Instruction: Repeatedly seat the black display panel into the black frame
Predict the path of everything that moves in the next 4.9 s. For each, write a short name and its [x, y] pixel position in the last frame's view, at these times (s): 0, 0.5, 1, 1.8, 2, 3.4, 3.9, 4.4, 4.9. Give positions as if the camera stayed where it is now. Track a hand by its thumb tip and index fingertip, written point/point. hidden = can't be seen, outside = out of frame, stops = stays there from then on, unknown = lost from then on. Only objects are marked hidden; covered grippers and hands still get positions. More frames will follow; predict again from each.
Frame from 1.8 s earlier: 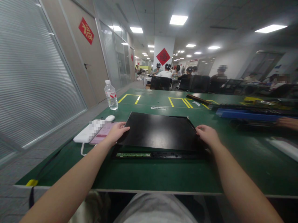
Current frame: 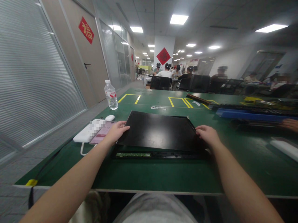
left hand: [130, 127]/[129, 123] [130, 130]/[129, 128] [130, 132]/[128, 132] [130, 133]/[128, 132] [130, 133]/[128, 130] [128, 151]/[138, 136] [128, 149]/[139, 136] [127, 134]/[132, 129] [123, 135]/[132, 130]

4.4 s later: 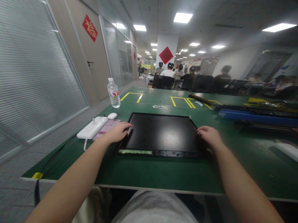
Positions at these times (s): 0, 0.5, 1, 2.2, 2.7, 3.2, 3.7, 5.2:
black display panel: [162, 132] [162, 132] [162, 132] [162, 132] [163, 130] [162, 131] [161, 131] [169, 123]
left hand: [129, 132]/[134, 127] [125, 133]/[134, 128] [125, 133]/[134, 131] [124, 132]/[132, 126] [131, 127]/[130, 120] [134, 126]/[129, 118] [134, 128]/[132, 120] [126, 115]/[130, 115]
right hand: [200, 132]/[197, 131] [200, 132]/[197, 131] [200, 132]/[197, 131] [198, 135]/[198, 133] [199, 134]/[199, 133] [198, 134]/[198, 133] [198, 134]/[197, 133] [206, 123]/[203, 125]

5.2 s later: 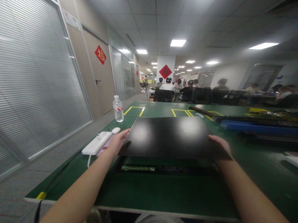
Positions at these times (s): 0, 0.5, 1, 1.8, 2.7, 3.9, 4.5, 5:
black display panel: [171, 136] [202, 128] [211, 132] [211, 134] [211, 134] [201, 125] [173, 134] [163, 136]
left hand: [129, 130]/[133, 130] [131, 132]/[132, 139] [138, 145]/[139, 142] [137, 145]/[138, 143] [138, 147]/[139, 144] [135, 137]/[136, 134] [131, 133]/[135, 131] [127, 132]/[128, 129]
right hand: [208, 135]/[205, 138] [225, 135]/[230, 137] [222, 137]/[231, 140] [221, 146]/[230, 146] [220, 145]/[226, 143] [223, 136]/[226, 134] [213, 136]/[214, 135] [199, 140]/[194, 140]

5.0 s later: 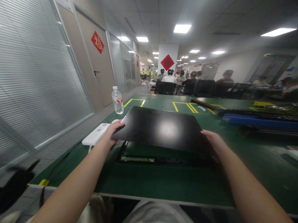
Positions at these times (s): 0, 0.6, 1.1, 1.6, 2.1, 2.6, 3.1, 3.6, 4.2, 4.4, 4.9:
black display panel: [163, 128] [157, 128] [158, 129] [159, 130] [160, 130] [161, 133] [162, 133] [163, 134] stops
left hand: [126, 124]/[128, 121] [125, 124]/[126, 120] [127, 124]/[126, 121] [127, 125]/[127, 122] [129, 127]/[130, 123] [131, 128]/[131, 124] [133, 129]/[133, 126] [134, 130]/[134, 128] [135, 132]/[136, 130] [135, 133]/[136, 128] [137, 134]/[135, 127]
right hand: [200, 132]/[194, 132] [200, 134]/[199, 132] [201, 134]/[200, 132] [201, 134]/[200, 133] [202, 133]/[202, 133] [203, 134]/[203, 133] [204, 134]/[204, 134] stops

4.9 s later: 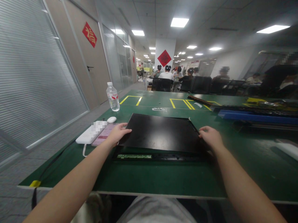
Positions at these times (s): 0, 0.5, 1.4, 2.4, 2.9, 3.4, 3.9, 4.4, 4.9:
left hand: [134, 131]/[131, 124] [134, 131]/[131, 125] [131, 126]/[130, 125] [130, 127]/[129, 124] [129, 125]/[129, 122] [130, 128]/[129, 124] [129, 131]/[129, 129] [129, 132]/[129, 131] [130, 133]/[130, 132]

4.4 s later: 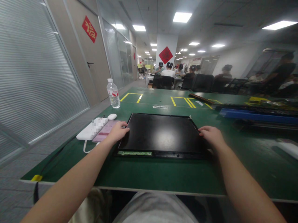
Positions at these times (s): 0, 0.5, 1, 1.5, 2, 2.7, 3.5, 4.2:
left hand: [130, 129]/[129, 128] [131, 130]/[130, 129] [131, 130]/[131, 129] [131, 130]/[131, 129] [130, 130]/[130, 128] [130, 130]/[130, 127] [131, 131]/[131, 124] [130, 148]/[138, 131]
right hand: [203, 133]/[198, 131] [202, 132]/[198, 131] [202, 132]/[198, 131] [203, 132]/[199, 131] [203, 132]/[198, 131] [203, 133]/[198, 131] [202, 132]/[198, 131] [196, 134]/[191, 130]

